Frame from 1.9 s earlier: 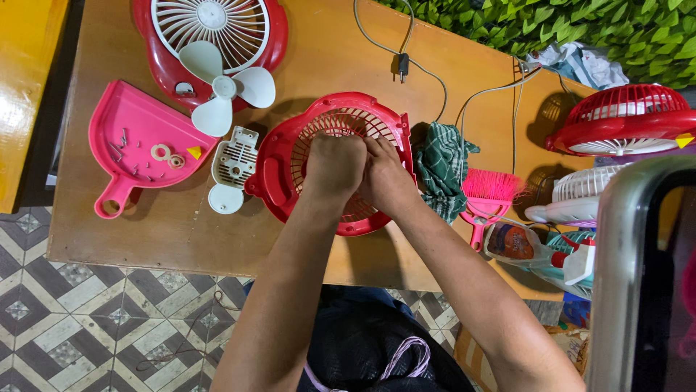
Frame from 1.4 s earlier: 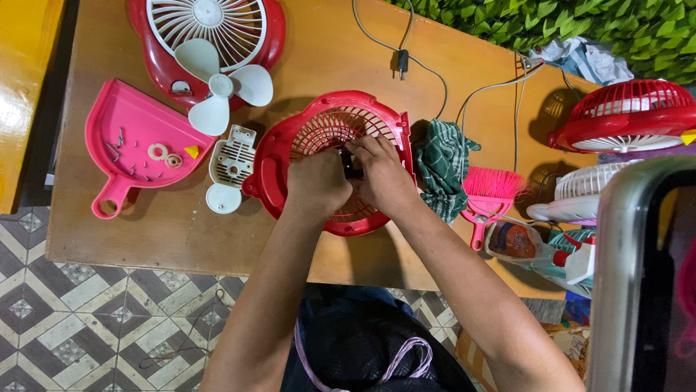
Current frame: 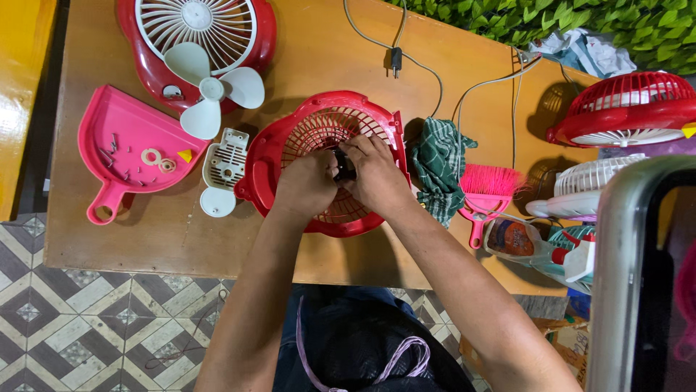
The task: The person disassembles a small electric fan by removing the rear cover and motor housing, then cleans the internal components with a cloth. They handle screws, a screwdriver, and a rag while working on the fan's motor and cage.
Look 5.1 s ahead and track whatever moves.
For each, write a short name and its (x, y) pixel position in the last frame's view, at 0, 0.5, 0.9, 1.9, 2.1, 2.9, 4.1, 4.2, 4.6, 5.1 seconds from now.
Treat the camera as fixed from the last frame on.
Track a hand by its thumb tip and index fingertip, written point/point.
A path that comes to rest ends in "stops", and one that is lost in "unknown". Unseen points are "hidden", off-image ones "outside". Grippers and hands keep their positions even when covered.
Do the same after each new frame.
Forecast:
small black fan motor: (343, 166) (337, 166) (331, 164) (324, 157) (337, 159) (334, 160) (331, 159) (330, 159) (332, 160) (337, 157)
left hand: (332, 174)/(333, 170) (315, 155)/(311, 161) (248, 228)/(246, 229) (323, 190)/(312, 158) (324, 165)/(327, 149) (320, 165)/(323, 154) (322, 176)/(325, 161) (322, 176)/(323, 164) (322, 177)/(326, 165) (326, 181)/(325, 169)
right hand: (348, 186)/(342, 144) (338, 188)/(343, 146) (335, 171)/(338, 158) (340, 169)/(336, 155) (345, 168)/(341, 153) (342, 173)/(339, 158) (339, 173)/(340, 152) (340, 174)/(339, 152) (340, 172)/(345, 156) (340, 170)/(345, 154)

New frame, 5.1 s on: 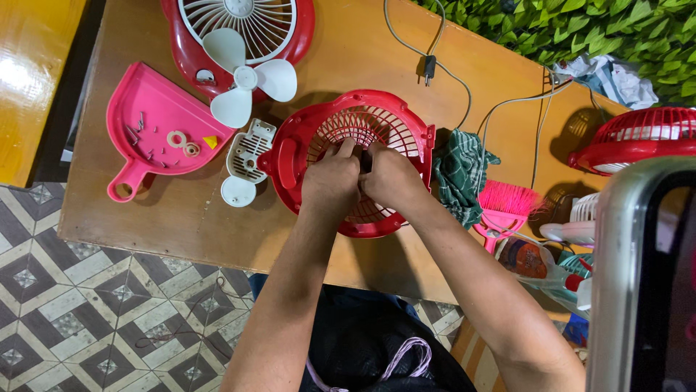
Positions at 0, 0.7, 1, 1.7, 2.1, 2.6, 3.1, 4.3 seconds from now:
red plastic fan cage: (350, 163) (351, 163) (349, 164) (354, 159) (358, 167) (350, 174) (360, 187) (356, 182)
small black fan motor: (364, 162) (374, 166) (377, 168) (383, 165) (381, 171) (369, 178) (366, 187) (362, 182)
left hand: (350, 185)/(350, 173) (371, 183)/(363, 144) (360, 178)/(362, 167) (364, 168)/(365, 166) (357, 156)/(353, 151) (249, 227)/(249, 234) (274, 229)/(265, 215) (274, 235)/(268, 228)
right hand: (365, 176)/(371, 160) (426, 212)/(431, 211) (415, 234)/(414, 231) (404, 214)/(394, 225) (409, 215)/(400, 227) (408, 213)/(415, 214) (370, 196)/(372, 185) (375, 177)/(376, 174)

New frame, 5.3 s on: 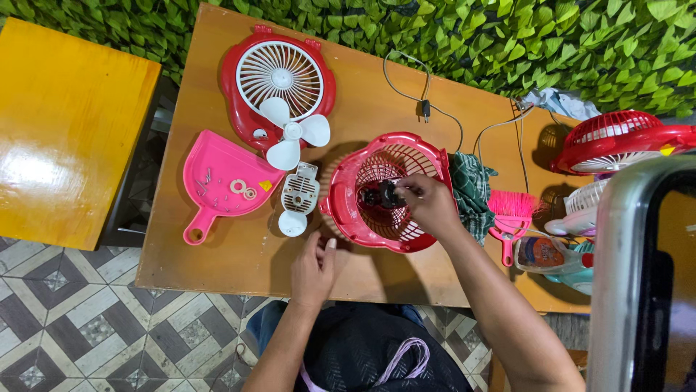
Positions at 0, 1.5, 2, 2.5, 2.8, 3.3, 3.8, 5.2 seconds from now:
left hand: (335, 241)/(319, 235) (352, 229)/(355, 241) (353, 229)/(355, 241) (363, 228)/(339, 216) (385, 212)/(384, 195) (382, 202)/(381, 201) (387, 206)/(393, 182) (381, 186)/(385, 179)
right hand: (400, 192)/(402, 187) (397, 199)/(401, 186) (393, 198)/(399, 192) (397, 199)/(400, 192) (400, 198)/(399, 188) (398, 196)/(398, 184) (429, 213)/(428, 202) (399, 205)/(399, 187)

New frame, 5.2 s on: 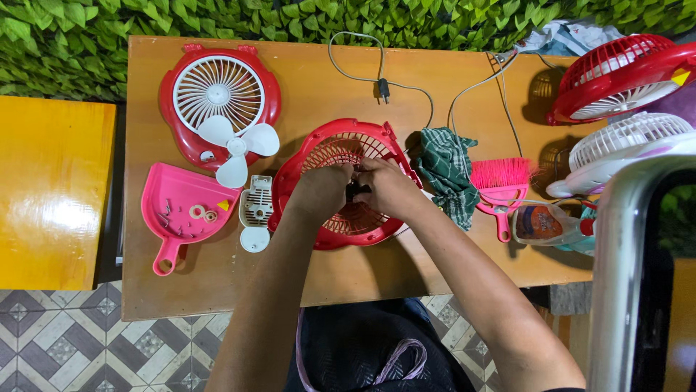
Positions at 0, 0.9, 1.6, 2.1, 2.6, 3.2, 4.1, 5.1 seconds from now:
left hand: (339, 184)/(342, 177) (343, 171)/(344, 168) (318, 174)/(324, 173) (328, 194)/(332, 189) (207, 241)/(220, 244) (230, 302)/(211, 283) (315, 229)/(325, 240) (204, 307)/(199, 303)
right hand: (358, 203)/(355, 183) (357, 204)/(353, 178) (355, 205)/(351, 176) (347, 191)/(344, 174) (350, 196)/(345, 175) (360, 172)/(356, 179) (366, 188)/(370, 198) (394, 210)/(395, 204)

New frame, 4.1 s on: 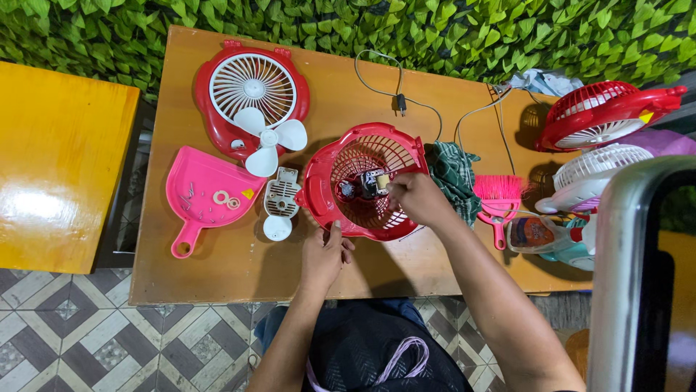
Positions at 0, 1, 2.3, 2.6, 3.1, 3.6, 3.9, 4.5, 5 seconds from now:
left hand: (337, 223)/(344, 235) (225, 291)/(218, 288) (369, 201)/(368, 182) (361, 199)/(361, 195) (363, 195)/(363, 187) (369, 202)/(367, 183) (368, 197)/(371, 188) (368, 196)/(377, 179) (366, 195)/(372, 185)
right hand: (390, 187)/(391, 197) (418, 208)/(418, 203) (378, 195)/(378, 183) (379, 194)/(379, 178) (381, 196)/(380, 179) (421, 189)/(423, 184) (435, 215)/(438, 211) (420, 232)/(413, 223) (411, 235)/(400, 220)

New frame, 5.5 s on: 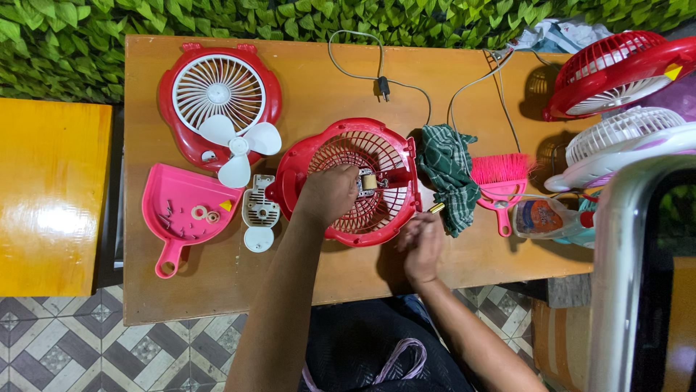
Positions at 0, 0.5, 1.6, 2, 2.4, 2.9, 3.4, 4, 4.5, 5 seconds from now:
red plastic fan cage: (346, 182) (341, 181) (335, 185) stops
small black fan motor: (363, 183) (361, 182) (356, 185) stops
left hand: (350, 184)/(350, 182) (354, 179)/(352, 177) (349, 185)/(345, 180) (366, 188)/(358, 186) (350, 202)/(349, 197) (340, 173)/(335, 174) (359, 196)/(356, 193) (337, 163)/(331, 169) (366, 195)/(362, 192) (334, 167)/(333, 169)
right hand: (428, 221)/(415, 213) (402, 193)/(404, 172) (397, 192)/(399, 178) (397, 193)/(400, 176) (394, 192)/(396, 173) stops

